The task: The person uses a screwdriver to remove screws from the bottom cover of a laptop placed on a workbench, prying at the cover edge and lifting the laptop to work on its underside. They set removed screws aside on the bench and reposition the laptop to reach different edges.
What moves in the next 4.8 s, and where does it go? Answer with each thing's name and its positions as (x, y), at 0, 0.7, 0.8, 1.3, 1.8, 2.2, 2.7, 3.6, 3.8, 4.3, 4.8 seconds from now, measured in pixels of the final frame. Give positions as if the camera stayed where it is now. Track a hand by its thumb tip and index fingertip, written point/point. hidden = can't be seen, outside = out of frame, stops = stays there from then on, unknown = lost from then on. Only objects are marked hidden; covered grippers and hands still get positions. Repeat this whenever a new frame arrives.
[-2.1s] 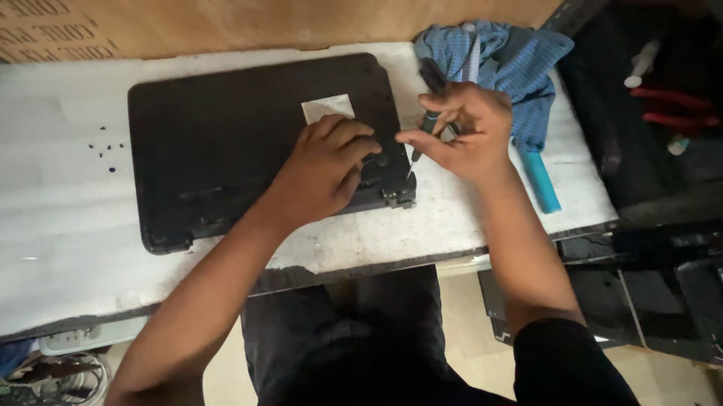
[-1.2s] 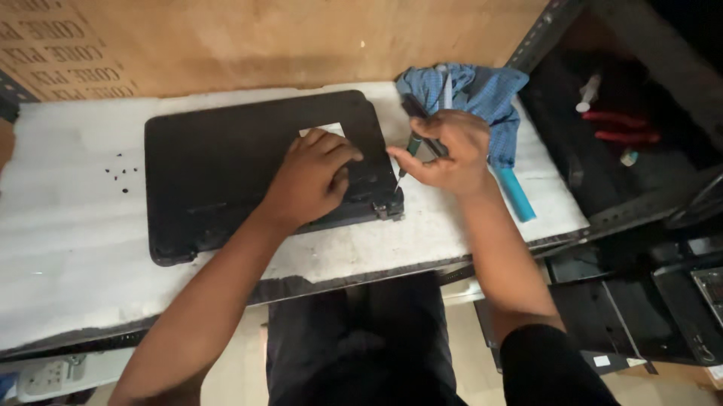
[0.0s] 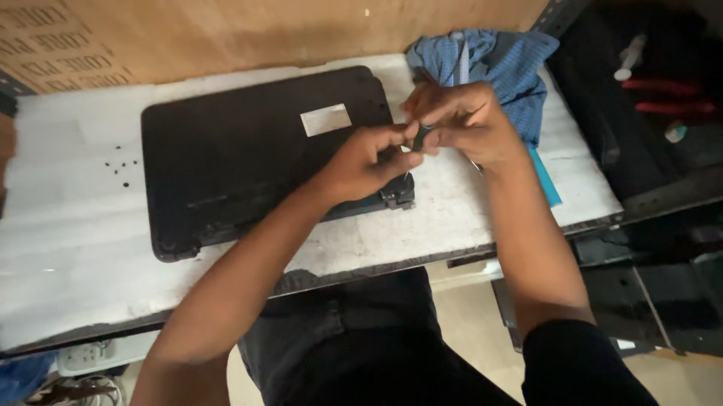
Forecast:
black and green screwdriver: (419, 139) (423, 142) (423, 143) (421, 144) (424, 141) (422, 138) (434, 130) (421, 139) (432, 155) (426, 147) (420, 140)
left hand: (416, 164)/(418, 154) (427, 162)/(420, 155) (414, 165)/(423, 158) (427, 177)/(407, 151) (425, 165)/(424, 139) (430, 172)/(407, 148) (391, 119)/(402, 130) (301, 84)/(266, 78) (295, 72)/(262, 68) (295, 71)/(259, 67) (393, 232)/(405, 170)
right hand: (428, 148)/(422, 126) (430, 145)/(426, 129) (435, 141)/(424, 122) (444, 173)/(430, 138) (428, 148)/(425, 127) (424, 152)/(418, 124) (440, 124)/(429, 96) (415, 162)/(408, 121) (436, 175)/(431, 164) (430, 159)/(418, 136) (429, 153)/(419, 121)

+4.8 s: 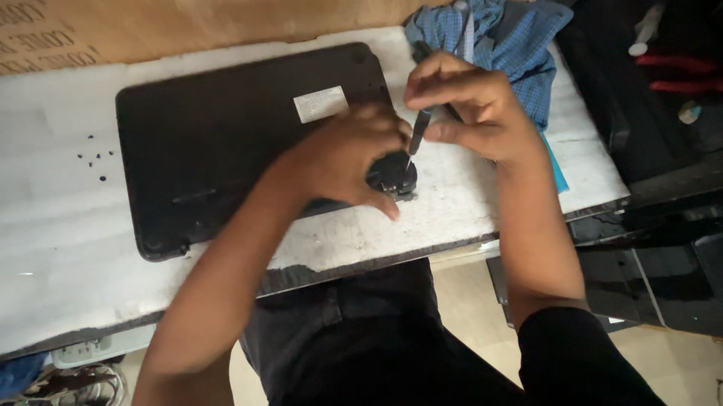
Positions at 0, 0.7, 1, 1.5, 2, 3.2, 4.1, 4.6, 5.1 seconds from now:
black and green screwdriver: (420, 126) (424, 138) (418, 141) (417, 137) (432, 146) (424, 133) hidden hidden hidden
left hand: (391, 222)/(403, 156) (401, 213)/(403, 151) (399, 213)/(393, 157) (399, 183)/(417, 159) (420, 160)/(432, 145) (391, 115)/(403, 116) (394, 200)/(398, 169) (392, 212)/(397, 169) (408, 207)/(407, 165)
right hand: (430, 140)/(419, 105) (430, 148)/(426, 131) (422, 161)/(415, 128) (421, 143)/(411, 122) (445, 156)/(440, 142) (428, 140)/(425, 111) (462, 43)/(460, 71) (454, 49)/(448, 60) (449, 48)/(446, 58)

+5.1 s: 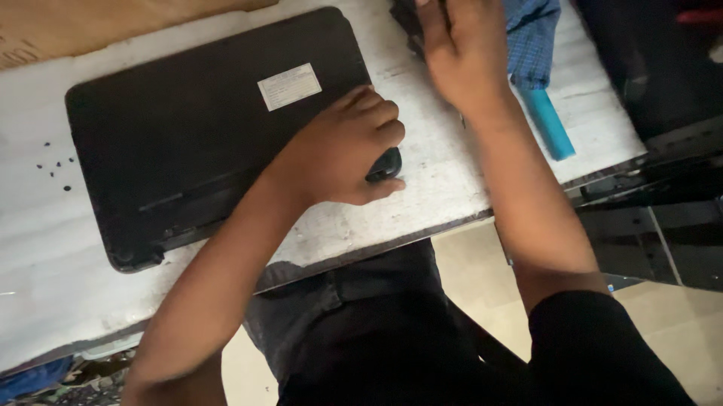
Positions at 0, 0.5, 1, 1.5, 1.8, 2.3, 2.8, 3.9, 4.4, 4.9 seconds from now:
black and green screwdriver: hidden hidden hidden hidden (462, 24) (452, 42) (443, 58) hidden hidden hidden
thin metal pry tool: hidden hidden hidden hidden hidden hidden hidden (457, 189) (467, 170) (496, 152)
left hand: (396, 185)/(392, 139) (384, 182)/(405, 147) (386, 188)/(419, 160) (396, 184)/(412, 166) (407, 178)/(420, 144) (382, 184)/(407, 113) (370, 186)/(391, 144) (369, 203)/(384, 144) stops
right hand: outside/(427, 6) outside outside/(436, 4) outside/(443, 2) (445, 26)/(447, 14) (463, 66)/(461, 55) (437, 54)/(439, 48) (435, 184)/(438, 177) (431, 178)/(430, 172) (420, 161)/(421, 164)

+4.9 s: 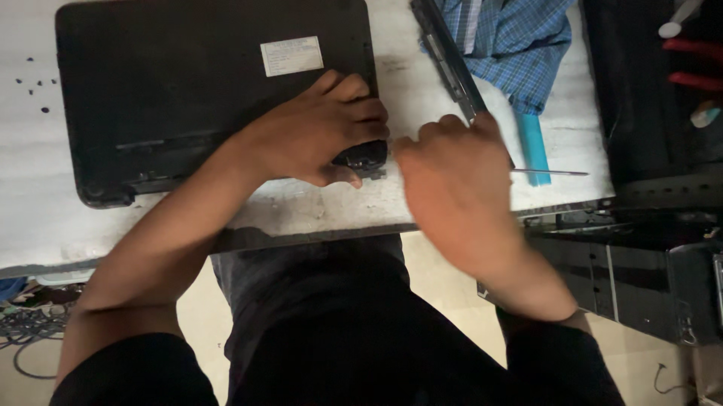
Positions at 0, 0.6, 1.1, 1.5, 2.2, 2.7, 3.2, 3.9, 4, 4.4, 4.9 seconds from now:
black laptop: (221, 92) (221, 92) (221, 92) (221, 92) (221, 92) (221, 92) (221, 92) (221, 92) (221, 92) (219, 92) (224, 73)
black and green screwdriver: hidden hidden (429, 133) hidden hidden (462, 163) (503, 130) (491, 130) (469, 147) (511, 135) (554, 163)
thin metal pry tool: (488, 168) (483, 136) (476, 127) (477, 132) (448, 92) (454, 104) (462, 117) (458, 110) (442, 121) (476, 109) (515, 125)
left hand: (354, 190)/(384, 137) (352, 189)/(384, 137) (355, 189)/(386, 136) (355, 186)/(392, 138) (359, 182)/(391, 132) (361, 187)/(387, 138) (358, 189)/(380, 141) (361, 188)/(382, 138) (361, 188)/(384, 136) (360, 191)/(384, 138) (342, 189)/(367, 119)
right hand: (414, 161)/(414, 165) (427, 148)/(420, 150) (430, 144)/(419, 140) (416, 151)/(417, 155) (397, 128)/(401, 122) (445, 164)/(438, 147) (480, 101)/(491, 98) (471, 93)/(491, 87) (459, 117)/(470, 106) (501, 90)/(518, 87) (544, 113)/(575, 110)

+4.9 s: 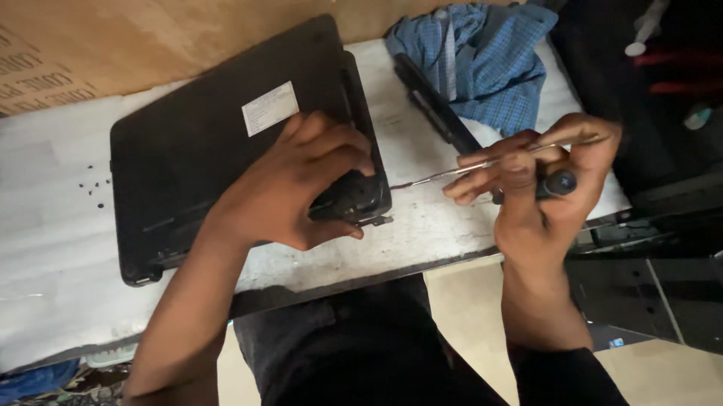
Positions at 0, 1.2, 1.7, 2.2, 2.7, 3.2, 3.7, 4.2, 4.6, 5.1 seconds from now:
black laptop: (239, 158) (238, 173) (237, 173) (234, 168) (238, 172) (238, 172) (240, 166) stops
black and green screwdriver: (539, 189) (463, 118) (451, 108) (432, 137) (469, 126) (461, 118) (473, 109) (472, 102) (466, 101) (472, 102)
thin metal pry tool: (495, 161) (425, 115) (419, 112) (401, 127) (436, 95) (423, 104) (442, 77) (440, 66) (434, 68) (431, 74)
left hand: (352, 241)/(364, 176) (376, 246)/(384, 190) (372, 241)/(384, 188) (382, 227)/(380, 166) (373, 201)/(368, 130) (355, 178)/(369, 138) (358, 160)/(365, 137) (330, 170)/(337, 132) (333, 172)/(341, 141) (334, 171)/(339, 141)
right hand: (517, 147)/(547, 140) (430, 95)/(433, 90) (422, 93)/(421, 91) (403, 106)/(406, 106) (452, 68)/(454, 62) (438, 78)/(441, 74) (472, 54)/(471, 52) (467, 57)/(476, 53) (459, 57)/(467, 56) (466, 55)/(472, 52)

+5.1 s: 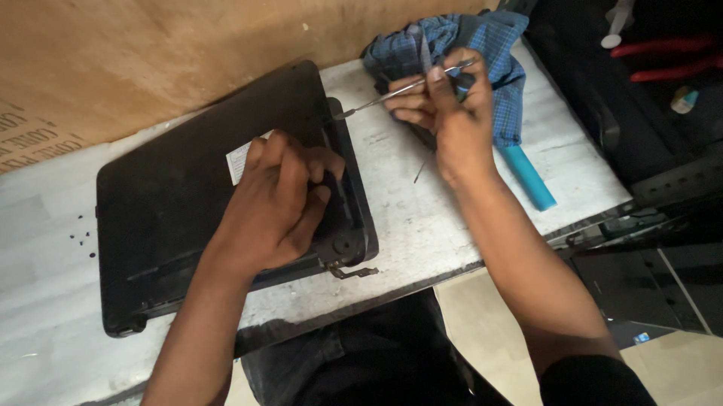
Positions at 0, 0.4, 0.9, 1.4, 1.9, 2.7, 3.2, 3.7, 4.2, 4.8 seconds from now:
black and green screwdriver: (450, 113) (447, 112) (444, 118) (435, 130) (451, 147) (482, 261) (468, 240) (467, 228) (480, 256) (467, 289)
thin metal pry tool: (404, 90) (402, 91) (401, 93) (391, 104) (406, 138) (437, 234) (429, 220) (428, 214) (436, 235) (416, 268)
left hand: (316, 198)/(316, 169) (314, 194)/(318, 166) (308, 199)/(307, 164) (278, 206)/(255, 192) (308, 189)/(310, 161) (355, 221)/(356, 206) (364, 212)/(358, 209) (361, 239)/(367, 240) (343, 230)/(358, 225) (334, 236)/(350, 228)
right hand: (436, 68)/(443, 64) (432, 70)/(439, 66) (432, 73)/(437, 70) (427, 82)/(432, 77) (427, 118)/(439, 115) (449, 241)/(473, 237) (444, 211)/(463, 211) (440, 204)/(461, 204) (455, 227)/(478, 230) (444, 260)/(468, 259)

